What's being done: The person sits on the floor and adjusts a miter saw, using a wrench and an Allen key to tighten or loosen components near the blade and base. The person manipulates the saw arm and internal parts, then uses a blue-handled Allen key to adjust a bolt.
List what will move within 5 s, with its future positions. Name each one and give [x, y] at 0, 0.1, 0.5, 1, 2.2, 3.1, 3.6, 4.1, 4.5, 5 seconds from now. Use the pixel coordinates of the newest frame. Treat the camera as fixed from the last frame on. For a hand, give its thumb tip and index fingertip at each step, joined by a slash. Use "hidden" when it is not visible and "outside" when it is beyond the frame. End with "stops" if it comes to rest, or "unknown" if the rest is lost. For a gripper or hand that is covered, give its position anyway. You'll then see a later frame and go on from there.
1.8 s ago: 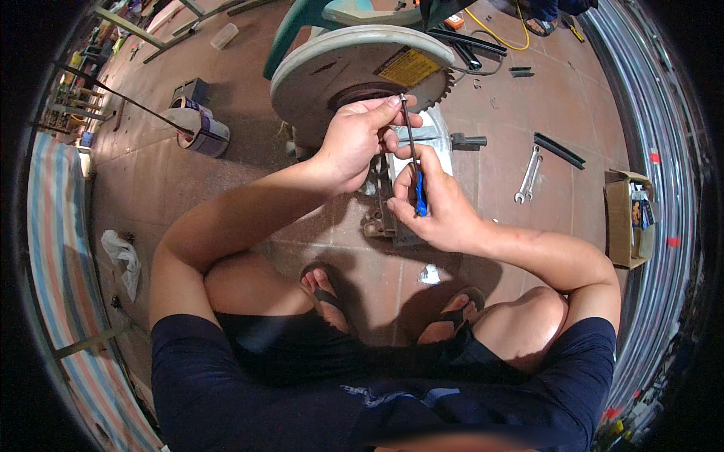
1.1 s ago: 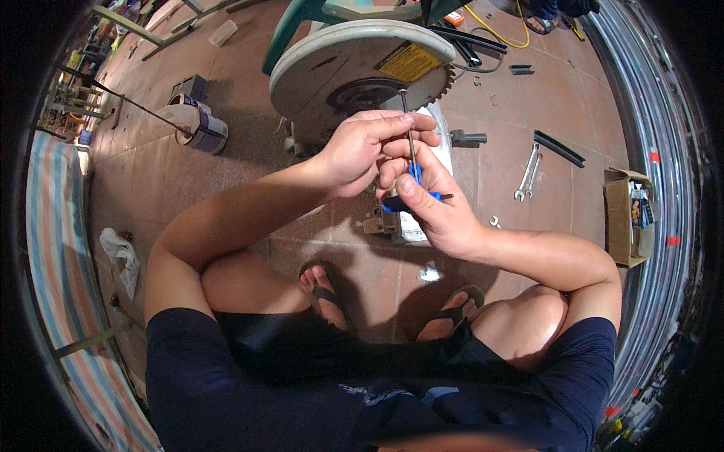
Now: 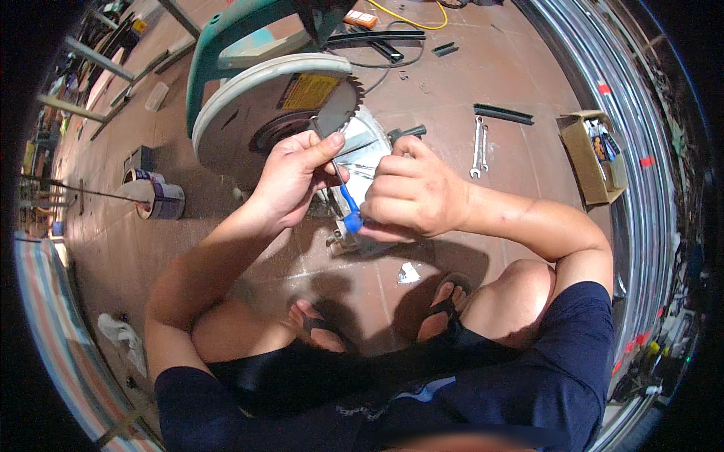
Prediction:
blue T-handle Allen key: [344, 190] [344, 188] [344, 189] [338, 192] [348, 185] [349, 184] [354, 183] [357, 181] [362, 171] [379, 151]
left hand: [332, 132]/[328, 154] [323, 130]/[332, 150] [312, 141]/[332, 153] [313, 139]/[324, 157] [324, 148]/[344, 158] [332, 144]/[341, 162] [344, 147]/[342, 162] [347, 141]/[346, 159] [336, 129]/[357, 157] [340, 126]/[357, 152]
right hand: [370, 225]/[375, 209] [365, 226]/[369, 204] [365, 231]/[376, 186] [363, 253]/[378, 223] [371, 222]/[370, 167] [351, 238]/[364, 209] [368, 201]/[387, 216] [372, 223]/[386, 192] [379, 185]/[361, 184] [387, 161]/[389, 189]

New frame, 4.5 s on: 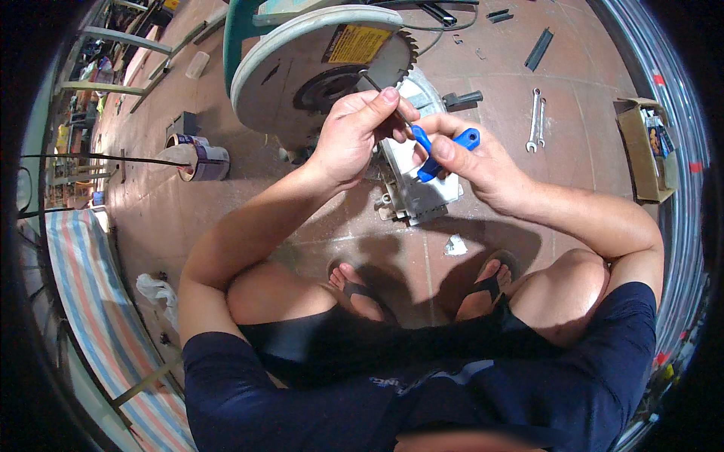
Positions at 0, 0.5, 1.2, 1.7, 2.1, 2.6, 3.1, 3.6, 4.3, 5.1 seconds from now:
blue T-handle Allen key: [416, 132] [434, 112] [419, 147] [413, 146] [397, 148] [390, 149] [400, 148] [398, 146] [405, 145] [414, 139]
left hand: [388, 86]/[411, 117] [393, 83]/[411, 112] [397, 102]/[409, 122] [391, 100]/[406, 118] [380, 96]/[386, 125] [377, 100]/[379, 126] [388, 97]/[391, 124] [377, 98]/[398, 128] [394, 99]/[404, 127] [405, 100]/[415, 126]
right hand: [435, 147]/[414, 146] [444, 123]/[444, 154] [423, 184]/[418, 173] [420, 189]/[428, 168] [427, 190]/[440, 175] [427, 191]/[433, 180] [415, 197]/[427, 166] [403, 192]/[419, 169] [436, 189]/[408, 135] [418, 193]/[421, 172]

